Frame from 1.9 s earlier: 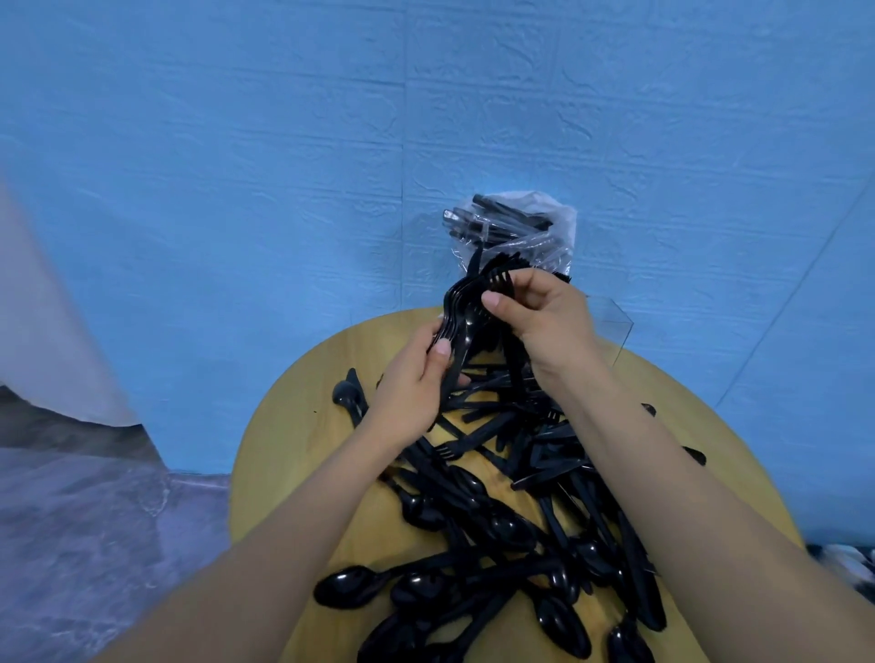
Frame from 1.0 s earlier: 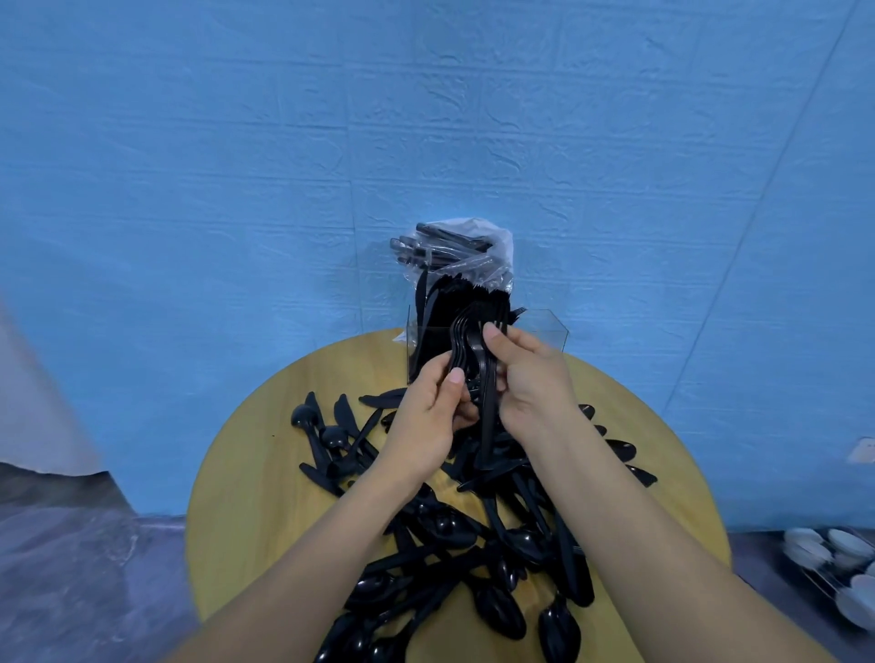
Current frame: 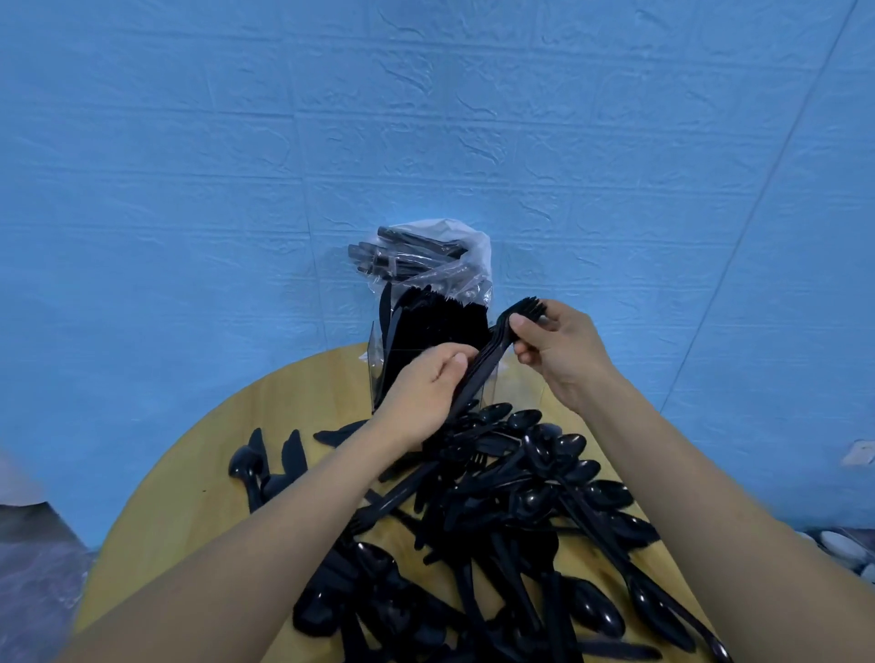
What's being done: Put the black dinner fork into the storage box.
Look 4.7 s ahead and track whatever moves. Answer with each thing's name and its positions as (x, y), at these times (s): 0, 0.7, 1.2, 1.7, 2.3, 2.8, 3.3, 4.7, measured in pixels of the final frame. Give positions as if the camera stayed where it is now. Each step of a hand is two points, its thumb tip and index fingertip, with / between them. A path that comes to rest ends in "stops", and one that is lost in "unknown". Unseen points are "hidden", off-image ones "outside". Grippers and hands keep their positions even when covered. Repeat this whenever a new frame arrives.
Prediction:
bunch of black plastic forks: (484, 362) (474, 311) (451, 336) hidden hidden hidden hidden hidden
bunch of black plastic forks: hidden hidden hidden hidden (390, 407) (377, 429) (384, 434) (386, 417)
left hand: (461, 354)/(482, 352) (413, 374)/(441, 343) (416, 375)/(442, 337) (416, 447)/(421, 418) (385, 417)/(387, 427) (364, 444)/(374, 441) (371, 453)/(392, 450) (374, 422)/(397, 424)
right hand: (510, 321)/(510, 316) (491, 282)/(490, 273) (459, 321)/(460, 313) (493, 388)/(484, 369) (460, 460)/(472, 467) (446, 461)/(463, 463) (452, 452)/(470, 444) (471, 406)/(458, 404)

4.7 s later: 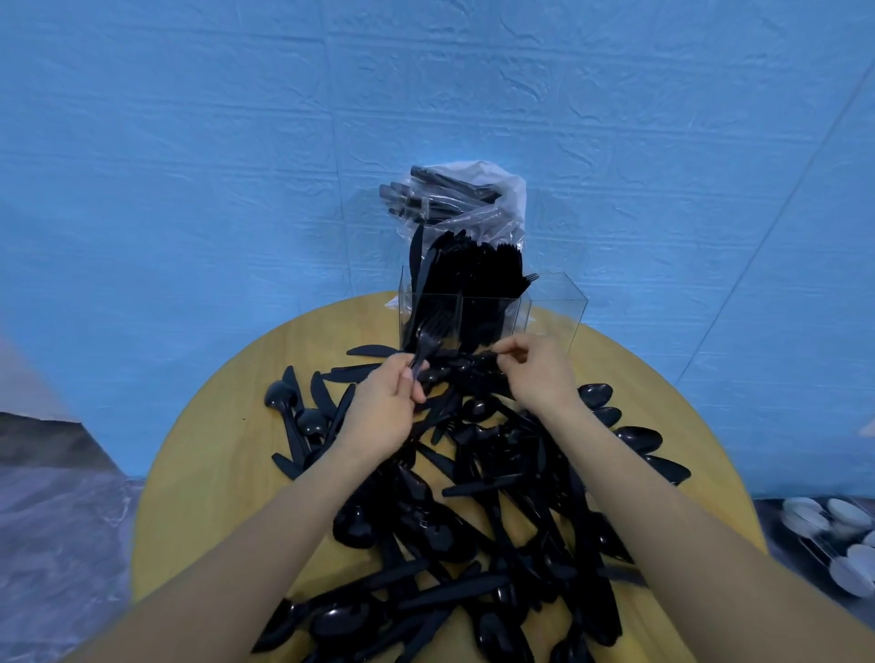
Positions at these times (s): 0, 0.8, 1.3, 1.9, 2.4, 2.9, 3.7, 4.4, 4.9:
bunch of black plastic forks: (418, 358) (410, 355) (415, 349) (486, 358) (408, 355) (390, 358) (461, 367) (374, 415) (368, 423)
left hand: (406, 362)/(429, 365) (394, 363)/(411, 363) (401, 354)/(419, 351) (465, 358)/(487, 349) (394, 364)/(420, 370) (377, 364)/(397, 370) (450, 366)/(468, 362) (359, 425)/(379, 436) (356, 436)/(375, 421)
right hand: (502, 352)/(488, 350) (479, 349)/(479, 355) (496, 322)/(492, 328) (521, 300)/(523, 306) (477, 340)/(471, 341) (472, 348)/(465, 352) (485, 314)/(484, 321) (463, 452)/(476, 428) (493, 425)/(487, 423)

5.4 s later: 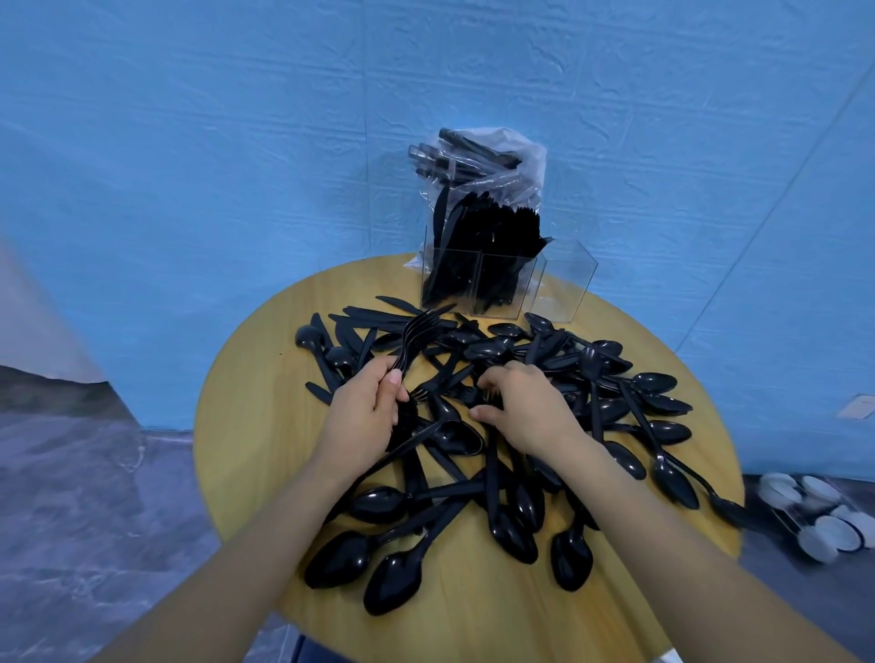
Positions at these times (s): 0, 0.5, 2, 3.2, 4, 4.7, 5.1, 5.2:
bunch of black plastic forks: (403, 360) (409, 349) (478, 325) (439, 339) (365, 362) stops
black plastic fork: (492, 444) (495, 386) (485, 332) hidden hidden hidden hidden hidden
left hand: (392, 367)/(405, 362) (396, 359)/(413, 358) (488, 337)/(505, 346) (430, 349)/(454, 357) (356, 376)/(367, 359) (360, 376)/(371, 359) stops
right hand: (469, 403)/(478, 373) (488, 339)/(491, 341) (501, 311)/(482, 316) (446, 315)/(450, 310) (443, 383)/(401, 368) (445, 369)/(436, 363) (434, 367)/(428, 362) (433, 375)/(425, 361)

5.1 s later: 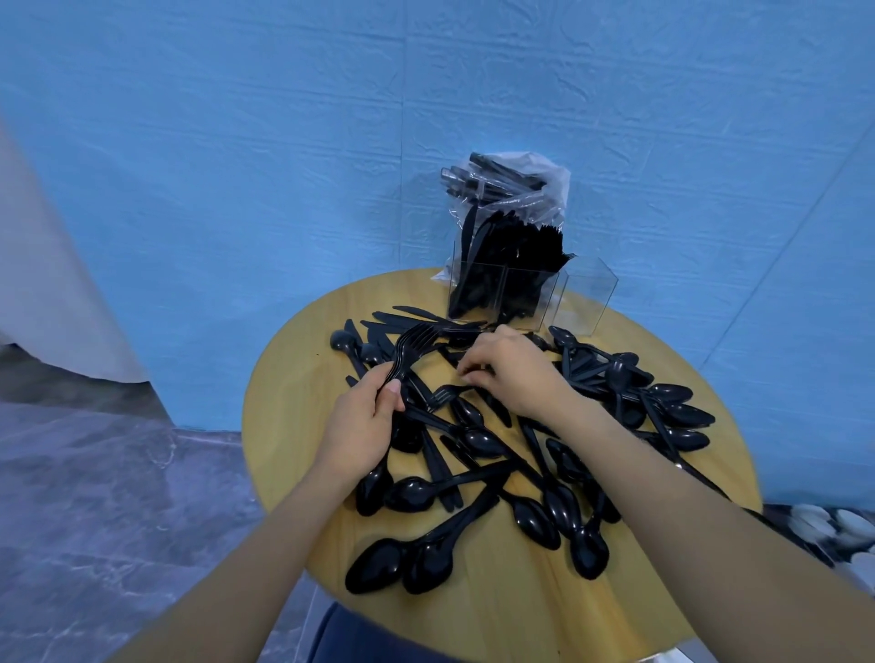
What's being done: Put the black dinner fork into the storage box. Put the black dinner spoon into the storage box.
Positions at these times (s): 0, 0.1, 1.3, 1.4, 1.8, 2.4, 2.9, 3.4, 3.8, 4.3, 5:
bunch of black plastic forks: (401, 365) (399, 365) (479, 332) (500, 346) (459, 360) (475, 375) (420, 388) (344, 382) (348, 380) (437, 388) (520, 370)
pile of black plastic cutlery: (503, 427) (503, 427) (503, 427) (503, 427) (503, 427) (503, 427) (503, 427) (518, 421) (519, 415) (533, 415) (527, 411)
left hand: (392, 376)/(404, 363) (394, 375)/(406, 364) (474, 343)/(492, 329) (495, 349)/(517, 338) (455, 362)/(475, 351) (471, 390)/(500, 381) (414, 396)/(430, 371) (336, 394)/(356, 372) (342, 390)/(355, 360) (432, 410)/(422, 370) (521, 386)/(508, 342)
right hand: (460, 370)/(454, 365) (459, 378)/(452, 366) (524, 315)/(523, 339) (519, 326)/(527, 345) (513, 324)/(519, 332) (490, 340)/(481, 323) (463, 391)/(460, 356) (435, 473)/(430, 423) (497, 422)/(499, 388) (548, 473)/(560, 429) (633, 463)/(647, 426)

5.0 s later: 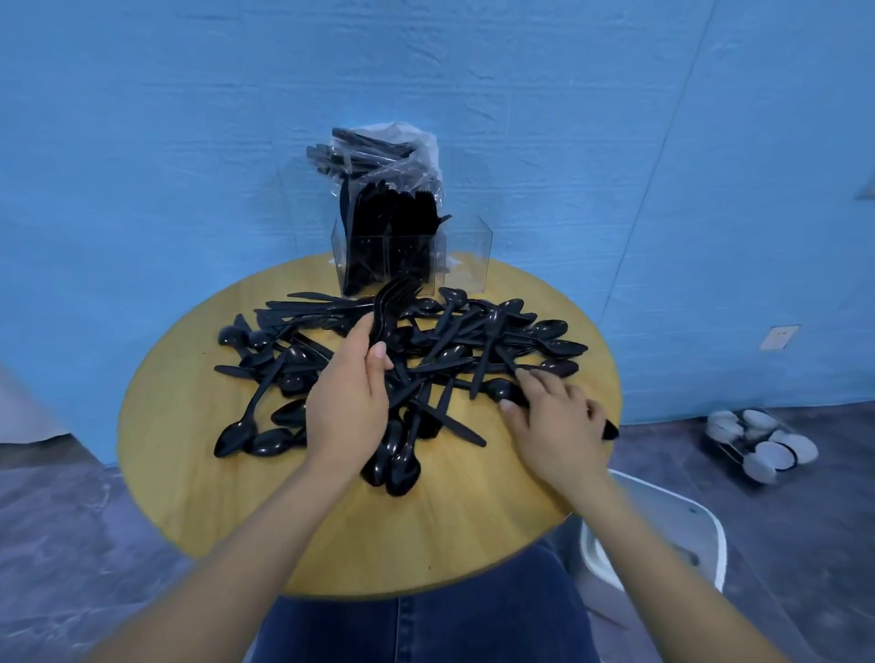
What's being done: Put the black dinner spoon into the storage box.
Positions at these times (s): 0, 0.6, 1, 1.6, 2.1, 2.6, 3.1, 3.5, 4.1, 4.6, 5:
bunch of black plastic forks: (380, 325) (466, 304) (419, 306) (428, 312) (432, 309) (458, 280) (475, 273) (449, 244) (432, 189) (409, 225) hidden
black plastic fork: hidden hidden (472, 355) (471, 357) (478, 354) (492, 297) (475, 275) hidden hidden hidden hidden
pile of black plastic cutlery: (410, 366) (391, 368) (384, 370) (388, 369) stops
left hand: (379, 340)/(368, 302) (462, 307)/(459, 279) (414, 311)/(412, 288) (425, 316)/(426, 293) (428, 313)/(428, 289) (454, 283)/(456, 259) (473, 267)/(488, 244) (438, 233)/(457, 230) (379, 255)/(395, 228) (380, 258)/(395, 227) (413, 306)/(410, 280)
right hand: (506, 393)/(520, 359) (534, 346)/(529, 322) (499, 311)/(491, 298) (491, 346)/(502, 353) (495, 357)/(504, 351) (512, 256)/(516, 253) (487, 240)/(506, 223) (467, 206)/(463, 207) (458, 156)/(456, 159) (409, 217)/(407, 206) (484, 282)/(480, 272)

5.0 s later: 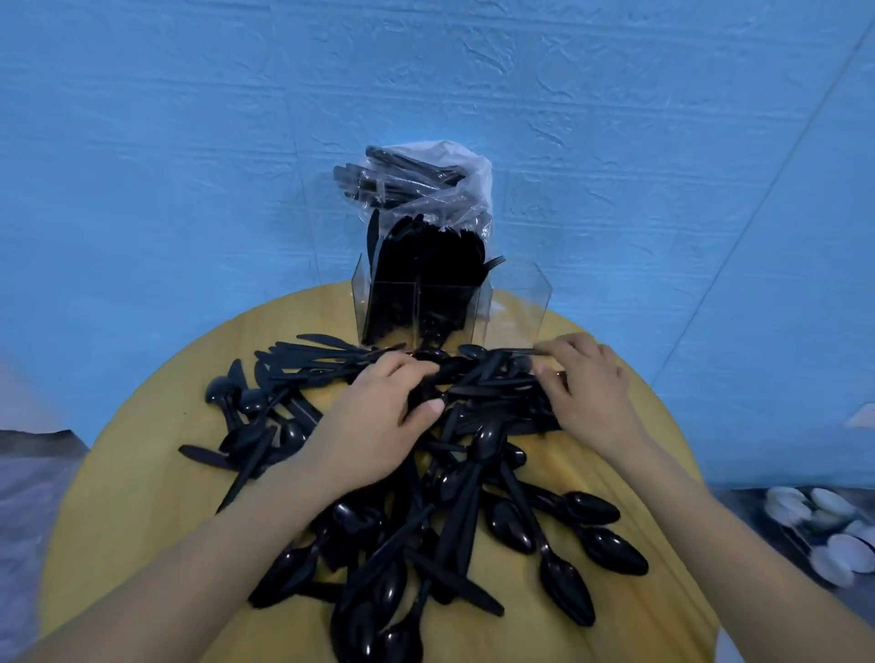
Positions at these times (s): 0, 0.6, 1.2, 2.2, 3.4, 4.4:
pile of black plastic cutlery: (410, 451) (404, 462) (400, 468) (399, 467) (387, 496) (384, 517)
left hand: (445, 395)/(443, 353) (452, 510)/(448, 434) (421, 508)/(422, 447) (398, 495)/(418, 448) (231, 514)/(235, 482) (188, 425)/(209, 405)
right hand: (538, 358)/(532, 341) (519, 402)/(498, 389) (465, 414)/(455, 400) (392, 367)/(389, 366) (365, 542)/(359, 513) (342, 417)/(331, 419)

